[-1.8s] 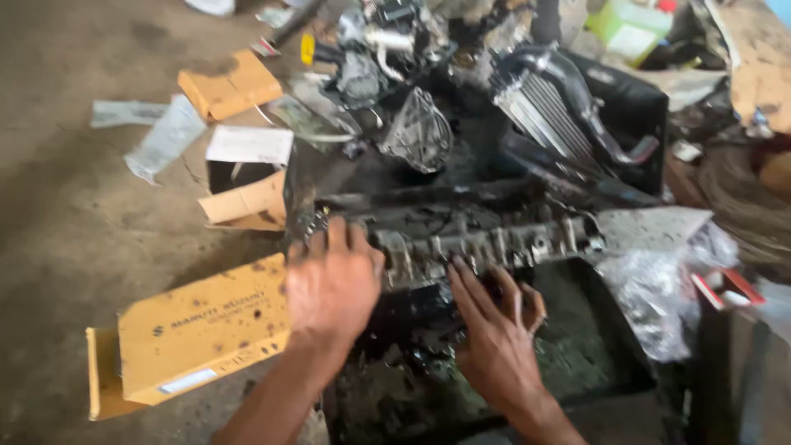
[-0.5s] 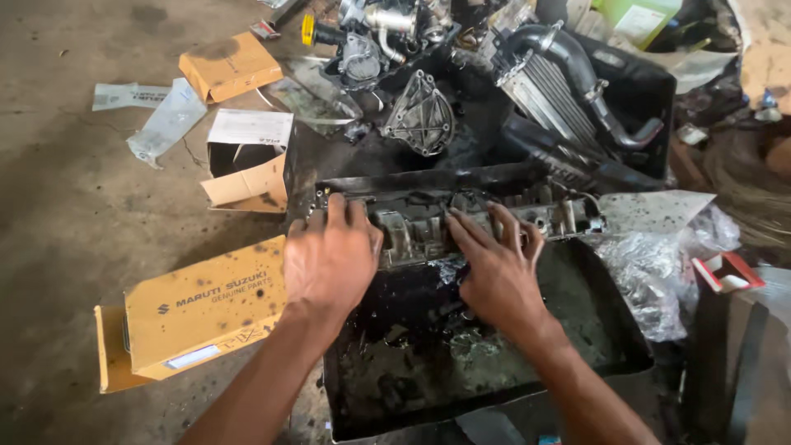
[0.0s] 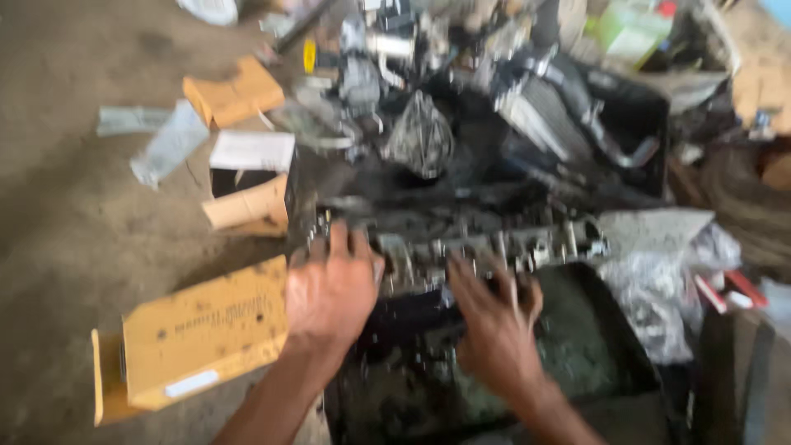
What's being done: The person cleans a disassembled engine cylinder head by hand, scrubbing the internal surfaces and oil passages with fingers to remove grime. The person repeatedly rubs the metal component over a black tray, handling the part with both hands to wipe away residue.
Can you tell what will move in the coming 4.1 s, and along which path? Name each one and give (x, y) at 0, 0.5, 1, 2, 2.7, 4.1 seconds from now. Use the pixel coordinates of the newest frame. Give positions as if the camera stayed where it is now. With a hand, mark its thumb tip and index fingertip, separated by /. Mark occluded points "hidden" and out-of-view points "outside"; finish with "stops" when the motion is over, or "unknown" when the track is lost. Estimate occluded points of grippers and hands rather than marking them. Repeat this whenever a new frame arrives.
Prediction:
long metal cylinder head: (457, 252) (454, 245) (450, 252) (430, 254) (430, 249) (439, 256)
left hand: (370, 252)/(351, 241) (371, 247)/(349, 238) (368, 247)/(346, 239) (359, 250)/(341, 248) (364, 244)/(346, 228) (410, 254)/(392, 242)
right hand: (483, 331)/(452, 267) (482, 285)/(448, 230) (473, 291)/(459, 267) (475, 271)/(415, 256) (438, 278)/(408, 236) (474, 306)/(435, 261)

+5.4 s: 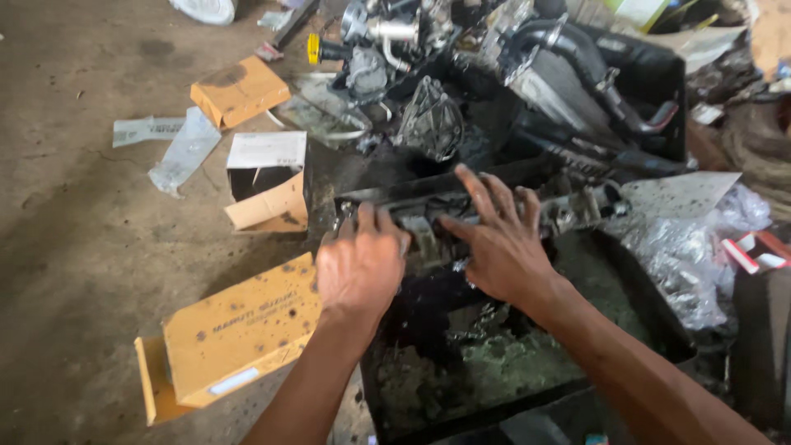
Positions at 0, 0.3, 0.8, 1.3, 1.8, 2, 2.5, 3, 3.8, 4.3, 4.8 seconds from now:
long metal cylinder head: (476, 226) (433, 231) (421, 229) (418, 233) stops
left hand: (402, 236)/(379, 233) (354, 247)/(332, 247) (336, 237)/(317, 240) (335, 242)/(315, 245) (343, 251)/(315, 250) (331, 244)/(313, 253) (336, 244)/(315, 247) (329, 237)/(313, 244) (331, 237)/(310, 240) (333, 237)/(312, 247) (339, 244)/(318, 238)
right hand: (477, 262)/(443, 217) (439, 264)/(401, 235) (453, 280)/(435, 243) (478, 282)/(437, 226) (480, 266)/(453, 210) (488, 299)/(459, 228) (476, 310)/(443, 233) (502, 292)/(467, 234) (473, 263)/(450, 205) (479, 265)/(434, 209) (460, 275)/(418, 224)

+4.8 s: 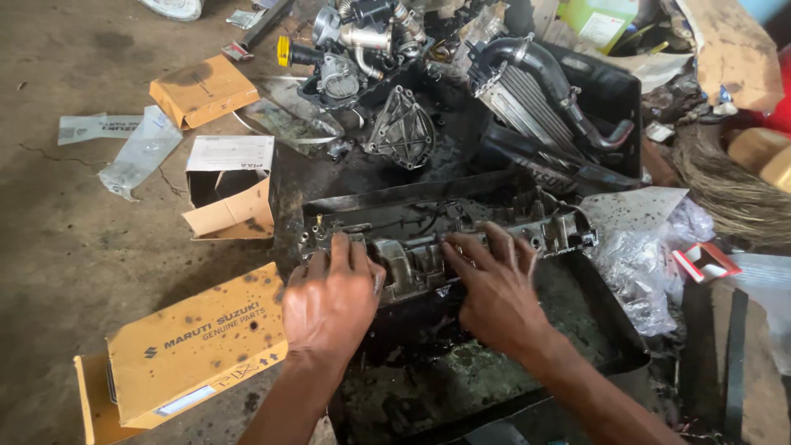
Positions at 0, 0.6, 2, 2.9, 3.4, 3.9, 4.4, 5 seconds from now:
left hand: (369, 260)/(350, 254) (366, 265)/(343, 255) (353, 254)/(334, 257) (343, 248)/(327, 259) stops
right hand: (484, 295)/(444, 243) (511, 291)/(486, 251) (493, 309)/(492, 235) (544, 295)/(523, 241) (526, 268)/(524, 224) (530, 265)/(529, 252) (548, 297)/(543, 242) (542, 303)/(560, 238)

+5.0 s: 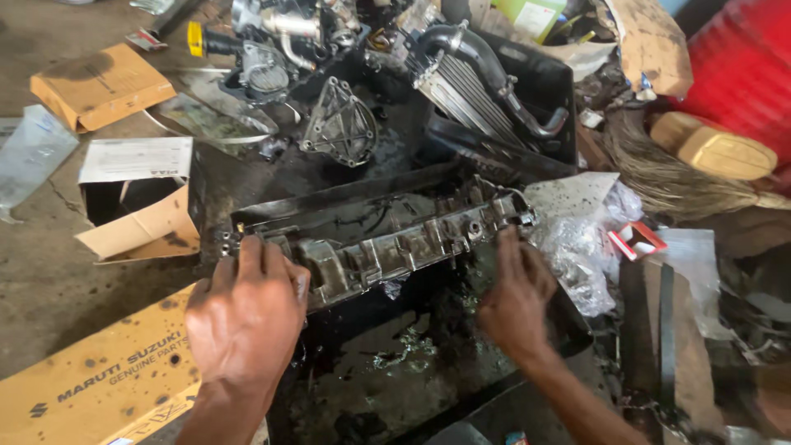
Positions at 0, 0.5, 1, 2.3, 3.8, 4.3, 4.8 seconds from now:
long metal cylinder head: (389, 253) (408, 245) (392, 248) stops
small flat-handled brush: hidden hidden hidden (536, 227) (547, 218) (550, 217) (550, 208)
left hand: (285, 260)/(266, 277) (324, 257)/(300, 251) (296, 251)/(276, 266) (318, 312)/(261, 254) (319, 313)/(264, 265) stops
right hand: (496, 295)/(509, 230) (484, 328)/(486, 281) (433, 271)/(436, 258) (535, 231)/(539, 226) (539, 219)/(539, 220) (541, 220)/(539, 222) (542, 208)/(541, 210)

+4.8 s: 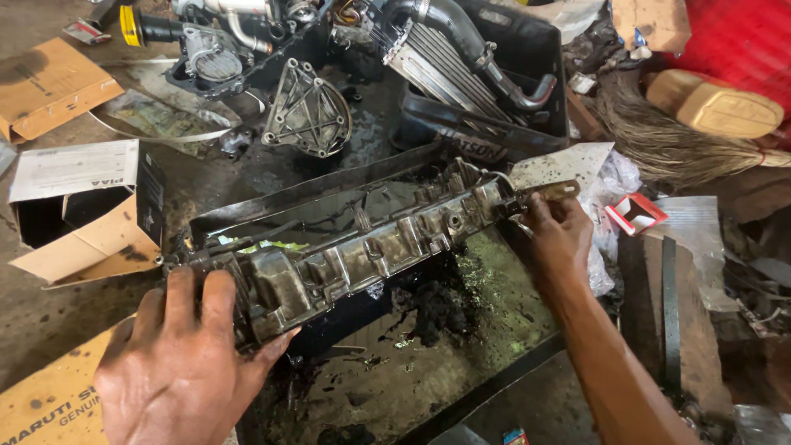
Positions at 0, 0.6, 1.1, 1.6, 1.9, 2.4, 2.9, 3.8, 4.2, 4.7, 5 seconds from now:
small flat-handled brush: (544, 194) (549, 203) (528, 207) (533, 197) (527, 179) (512, 193) (512, 187) (527, 189) (526, 188) (503, 193) (511, 191)
left hand: (285, 337)/(217, 290) (281, 342)/(213, 286) (276, 342)/(211, 282) (280, 347)/(216, 287) (279, 347)/(220, 282) (284, 345)/(221, 285) (287, 336)/(223, 276) stops
right hand: (534, 195)/(533, 197) (543, 205)/(540, 207) (530, 212)/(538, 216) (531, 202)/(539, 203) (530, 183)/(531, 187) (519, 192)/(521, 192) (516, 183)/(528, 195) (530, 186)/(532, 191) (528, 188)/(526, 196) (506, 196)/(518, 209) (513, 194)/(518, 205)

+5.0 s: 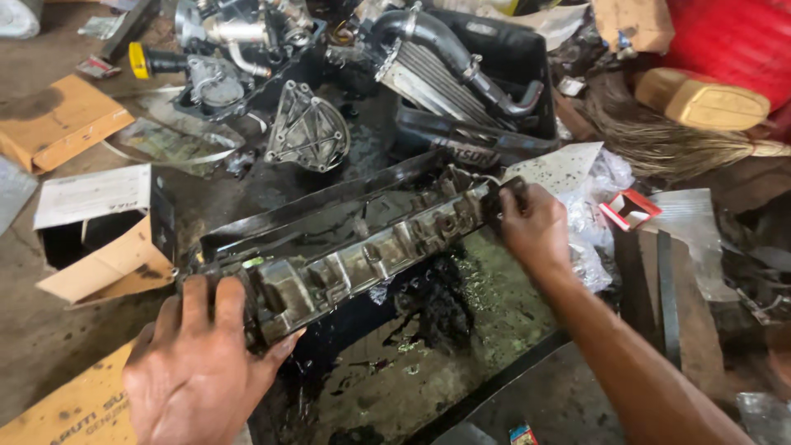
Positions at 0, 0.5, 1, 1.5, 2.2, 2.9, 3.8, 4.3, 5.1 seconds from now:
long metal cylinder head: (361, 257) (356, 259) (354, 263) (350, 271) (350, 268) (347, 270) (344, 277) (346, 268) (347, 267)
small flat-handled brush: (503, 193) (502, 215) (510, 221) (496, 235) (433, 262) (419, 253) (389, 248) (378, 275) (409, 332)
left hand: (291, 338)/(230, 290) (294, 336)/(233, 296) (290, 339)/(229, 296) (289, 350)/(236, 284) (292, 344)/(242, 280) (297, 338)/(246, 280) (299, 342)/(244, 276) (300, 337)/(248, 282) (301, 334)/(243, 278)
right hand: (505, 196)/(510, 206) (504, 221)/(511, 236) (511, 223)/(503, 228) (497, 230)/(486, 239) (429, 264)/(420, 270) (415, 250)/(427, 268) (387, 246)/(400, 255) (376, 279)/(388, 289) (409, 341)/(407, 346)

